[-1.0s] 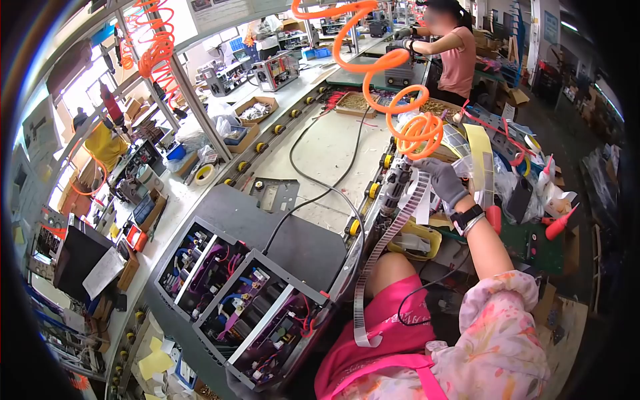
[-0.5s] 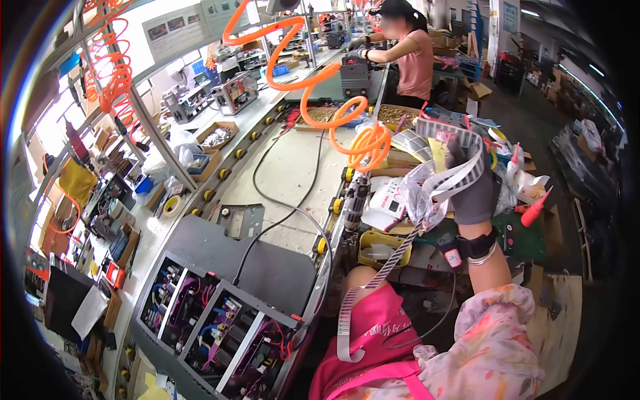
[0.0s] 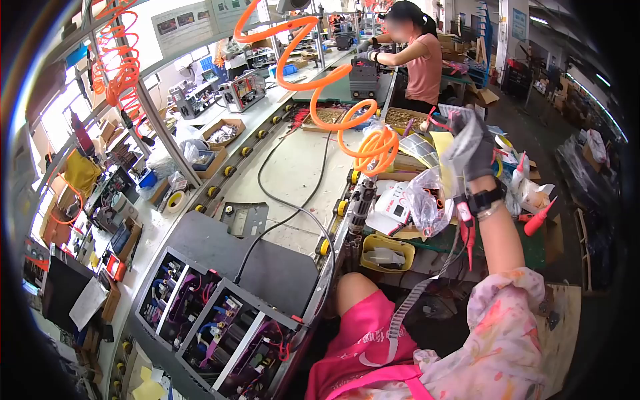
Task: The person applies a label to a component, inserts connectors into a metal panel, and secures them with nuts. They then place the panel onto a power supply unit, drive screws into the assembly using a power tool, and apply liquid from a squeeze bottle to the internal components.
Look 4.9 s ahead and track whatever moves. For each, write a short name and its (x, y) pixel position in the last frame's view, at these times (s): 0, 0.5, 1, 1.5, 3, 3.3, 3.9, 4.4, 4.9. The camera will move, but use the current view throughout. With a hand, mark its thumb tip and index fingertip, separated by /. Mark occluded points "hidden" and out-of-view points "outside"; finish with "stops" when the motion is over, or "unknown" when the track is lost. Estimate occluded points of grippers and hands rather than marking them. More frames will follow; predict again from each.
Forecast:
long white barcode label strip: (443, 268) (407, 265) (407, 265) (407, 265) hidden hidden hidden hidden hidden
red squeeze bottle: (467, 230) (467, 230) (464, 245) (118, 296) (134, 249) (172, 246) (179, 247) (146, 268) (145, 306)
left hand: (237, 372)/(231, 365) (237, 373)/(230, 366) (236, 391)/(229, 387) (233, 390)/(228, 389) (216, 390)/(217, 385) (166, 357)/(174, 353) (199, 362)/(189, 351) (167, 334)/(177, 330) (181, 339)/(181, 331)
right hand: (470, 123)/(467, 110) (479, 176)/(473, 173) (461, 224)/(467, 208) (184, 251)/(162, 213) (146, 244)/(142, 223) (192, 239)/(185, 220) (193, 245)/(185, 226) (163, 262)/(151, 243) (159, 310)/(142, 299)

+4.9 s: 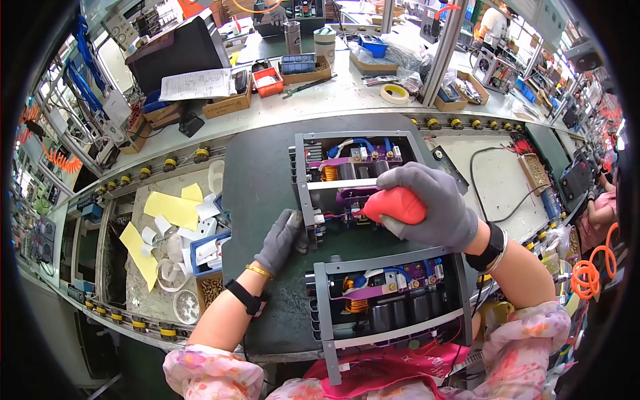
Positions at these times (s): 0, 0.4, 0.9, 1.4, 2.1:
red squeeze bottle: (394, 206) (391, 224) (372, 193) (371, 199) (434, 149)
gray open-frame power supply unit: (358, 185) (360, 185) (355, 187) (355, 187) (400, 142)
left hand: (302, 225)/(308, 215) (299, 219)/(309, 215) (298, 214)/(305, 223) (309, 236)/(301, 218) (313, 153)/(314, 168)
right hand: (387, 217)/(387, 185) (386, 228)/(382, 205) (367, 205)/(369, 161) (365, 215)/(367, 171) (429, 165)/(444, 130)

